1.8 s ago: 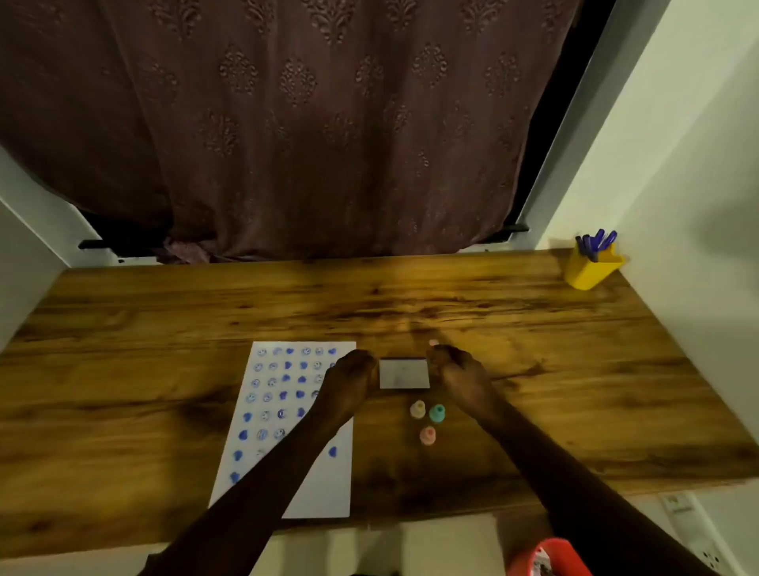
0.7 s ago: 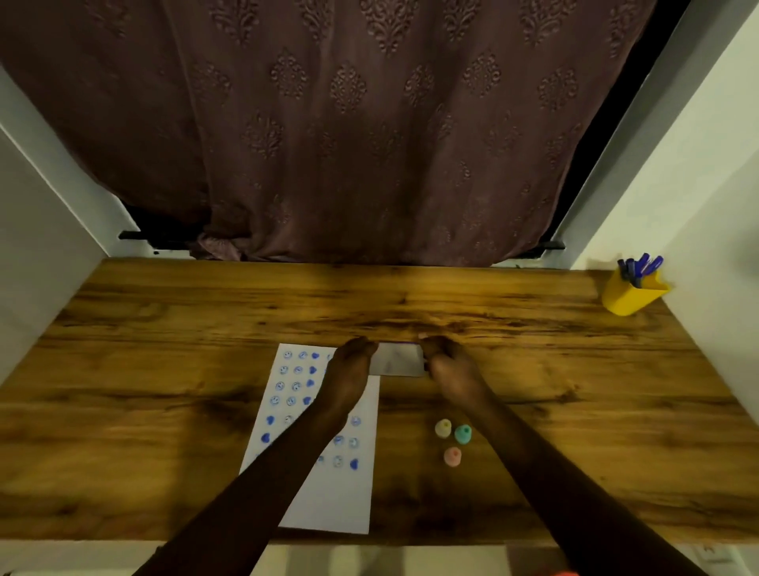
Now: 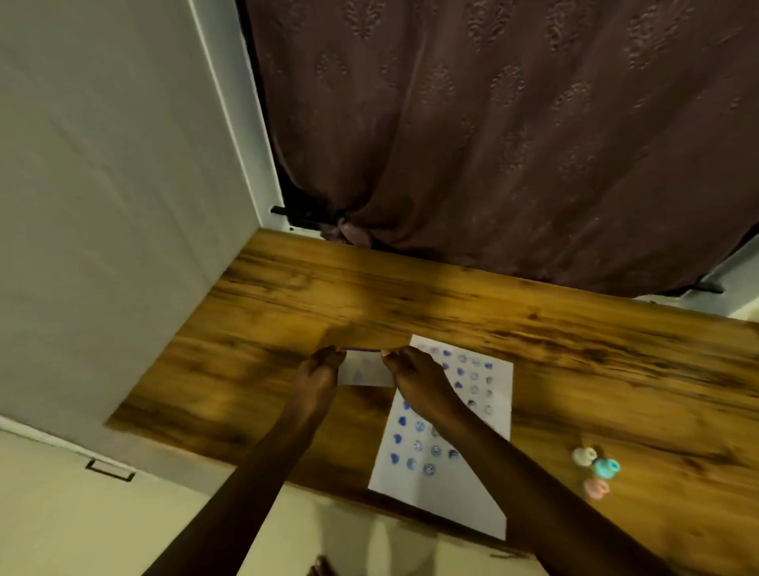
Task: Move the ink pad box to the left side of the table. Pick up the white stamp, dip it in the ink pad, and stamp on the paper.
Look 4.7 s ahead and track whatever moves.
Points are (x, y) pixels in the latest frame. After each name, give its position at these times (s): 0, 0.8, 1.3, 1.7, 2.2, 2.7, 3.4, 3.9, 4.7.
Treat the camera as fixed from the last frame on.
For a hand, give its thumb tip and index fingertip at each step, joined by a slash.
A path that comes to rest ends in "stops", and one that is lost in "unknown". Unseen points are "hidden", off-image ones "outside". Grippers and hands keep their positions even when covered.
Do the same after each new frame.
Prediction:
ink pad box with white lid: (365, 368) (337, 403) (346, 402) (346, 400) (340, 390) (337, 389) (332, 383) stops
white stamp: (584, 456) (584, 456) (584, 456) (584, 456) (584, 456) (584, 456) (584, 456) (583, 453) (464, 406)
left hand: (339, 355)/(347, 352) (319, 406)/(313, 393) (331, 416)/(339, 391) (326, 395)/(338, 386) (332, 358)/(340, 354) (329, 367)/(335, 349) (449, 401)/(451, 388) (510, 441)/(510, 427) (456, 413)/(458, 395)
right hand: (384, 346)/(383, 357) (356, 395)/(357, 383) (359, 422)/(365, 383) (349, 407)/(362, 376) (361, 398)/(367, 397) (359, 404)/(361, 389) (490, 412)/(492, 396) (586, 454)/(599, 450) (473, 388)/(468, 404)

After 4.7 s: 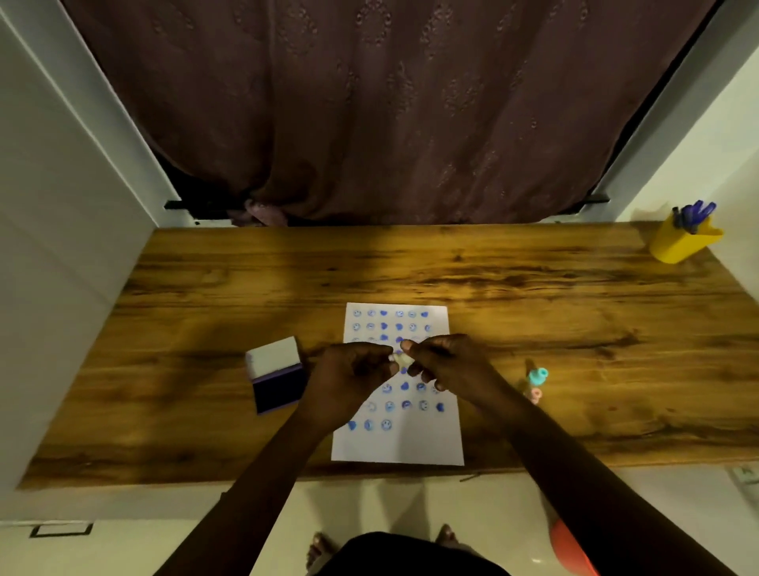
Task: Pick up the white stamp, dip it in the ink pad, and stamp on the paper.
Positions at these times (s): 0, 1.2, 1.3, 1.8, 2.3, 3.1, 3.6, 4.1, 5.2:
white stamp: (403, 357) (265, 397) (267, 397) (265, 397) (360, 368) (412, 422) (411, 422) (425, 383) (518, 328)
left hand: (395, 366)/(395, 348) (196, 411)/(194, 405) (199, 410)/(196, 403) (219, 400)/(218, 392) (282, 398)/(280, 385) (332, 401)/(325, 392) (351, 390)/(349, 378) (400, 391)/(403, 367) (483, 386)/(481, 368)
right hand: (406, 338)/(405, 354) (265, 406)/(263, 384) (265, 407)/(262, 384) (267, 401)/(266, 384) (353, 373)/(360, 369) (404, 422)/(408, 416) (403, 421)/(410, 414) (424, 382)/(422, 380) (517, 328)/(524, 329)

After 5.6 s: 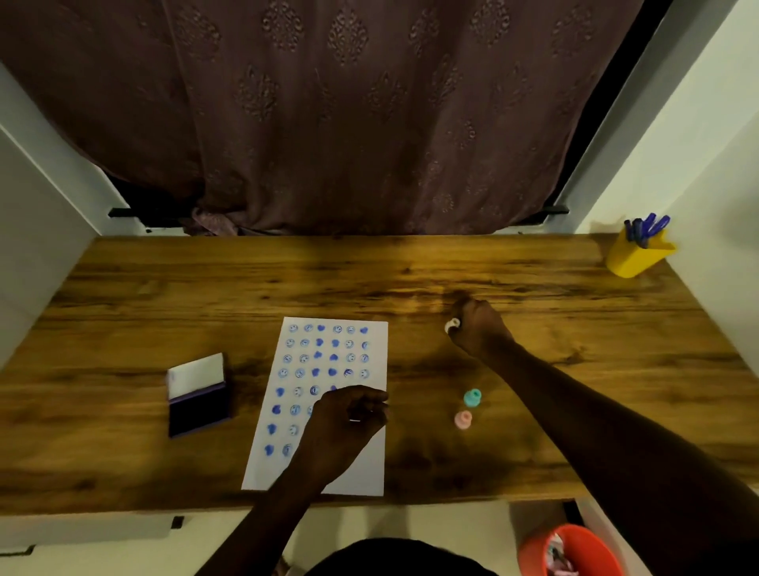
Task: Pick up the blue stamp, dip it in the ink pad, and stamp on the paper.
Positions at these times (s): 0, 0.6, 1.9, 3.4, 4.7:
blue stamp: (472, 398) hidden (265, 393) (167, 404) (341, 448)
left hand: (390, 409)/(389, 397) (398, 410)/(398, 400) (228, 423)/(219, 413) (111, 455)/(115, 443) (262, 442)/(262, 425)
right hand: (452, 323)/(456, 315) (464, 393)/(486, 392) (262, 399)/(264, 380) (161, 406)/(178, 396) (340, 443)/(349, 437)

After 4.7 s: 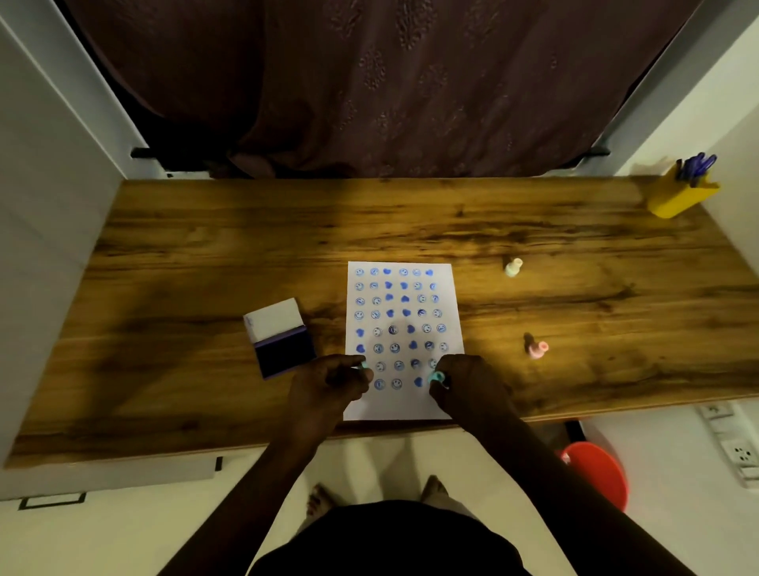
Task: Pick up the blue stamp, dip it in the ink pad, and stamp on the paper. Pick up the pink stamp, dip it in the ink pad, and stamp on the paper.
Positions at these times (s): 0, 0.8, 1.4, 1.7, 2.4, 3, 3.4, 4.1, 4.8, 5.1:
blue stamp: (436, 379) (452, 356) (475, 344) (498, 335) (553, 270) (535, 265) stops
pink stamp: (538, 349) (538, 349) (538, 349) (538, 349) (538, 349) (538, 349) (538, 349) (504, 322) (393, 335) (344, 336)
left hand: (371, 375)/(364, 361) (390, 365)/(384, 346) (463, 362)/(479, 333) (494, 347)/(504, 319) (522, 338)/(521, 314) (510, 339)/(521, 317) (503, 337)/(511, 314) (493, 335)/(490, 313) (378, 348)/(377, 343) (301, 370)/(300, 361)
right hand: (433, 374)/(438, 370) (443, 358)/(452, 364) (486, 352)/(480, 338) (511, 336)/(503, 332) (554, 272)/(559, 270) (539, 266)/(538, 254) (539, 316)/(542, 310) (504, 311)/(506, 323) (395, 338)/(385, 323) (336, 337)/(344, 329)

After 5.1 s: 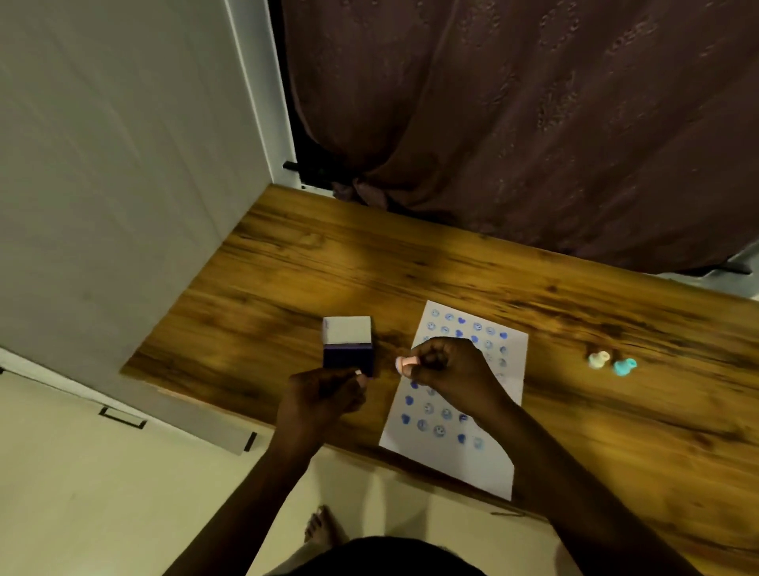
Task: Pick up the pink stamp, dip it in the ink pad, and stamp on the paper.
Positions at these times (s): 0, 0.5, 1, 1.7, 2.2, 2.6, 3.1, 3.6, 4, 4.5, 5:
pink stamp: (407, 365) (333, 354) (331, 358) (340, 345) (457, 358) (507, 433) (500, 451) (495, 451) (519, 425) (566, 417) (580, 423)
left hand: (361, 380)/(361, 373) (289, 378)/(293, 376) (285, 375)/(288, 369) (313, 356)/(316, 347) (424, 372)/(421, 358) (464, 394)/(463, 378) (468, 397)/(466, 382) (478, 388)/(471, 373) (496, 391)/(494, 371) (556, 426)/(569, 403) (570, 430)/(576, 407)
right hand: (399, 363)/(408, 359) (333, 352)/(338, 344) (332, 365)/(339, 350) (335, 346)/(341, 344) (463, 357)/(458, 357) (503, 431)/(510, 431) (497, 451)/(498, 440) (490, 469)/(495, 442) (515, 428)/(519, 430) (577, 423)/(570, 414) (608, 413)/(584, 416)

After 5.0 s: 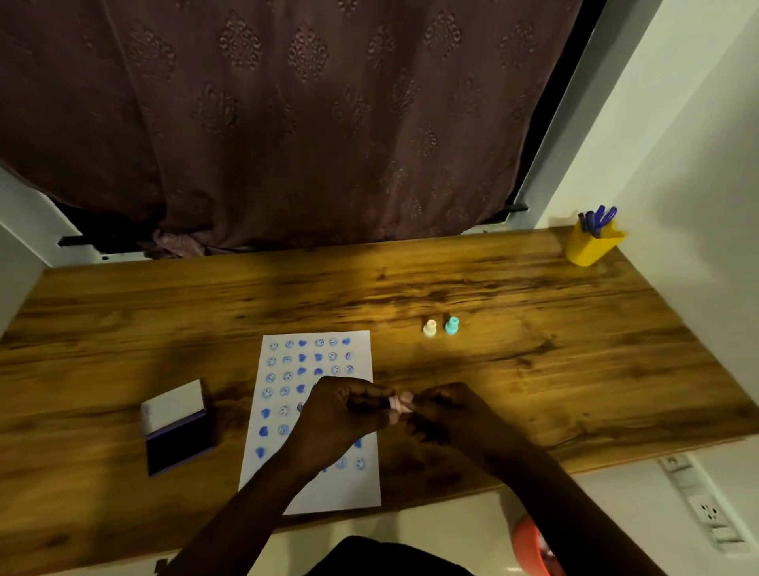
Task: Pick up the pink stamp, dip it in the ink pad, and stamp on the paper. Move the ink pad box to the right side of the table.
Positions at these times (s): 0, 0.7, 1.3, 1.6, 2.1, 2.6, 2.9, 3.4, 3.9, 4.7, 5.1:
ink pad box with white lid: (178, 426) (178, 426) (178, 426) (178, 426) (178, 426) (178, 426) (182, 424) (185, 424) (187, 423) (188, 436) (187, 440)
pink stamp: (400, 405) (475, 323) (469, 323) stops
left hand: (390, 417)/(391, 392) (393, 406)/(392, 389) (380, 406)/(377, 387) (352, 411)/(347, 394) (251, 437)/(250, 427) (150, 462)/(125, 437) (159, 475)/(126, 432) (161, 464)/(154, 442) (158, 465)/(158, 453) (151, 448)/(152, 444) (155, 461)/(145, 447)
right hand: (403, 392)/(394, 400) (477, 318)/(482, 323) (471, 319)/(470, 313) (469, 333)/(469, 321) (317, 393)/(315, 380) (206, 395)/(214, 376) (189, 394)/(200, 381) (196, 401)/(199, 381) (203, 400)/(199, 389) (210, 436)/(201, 422) (205, 426)/(203, 411)

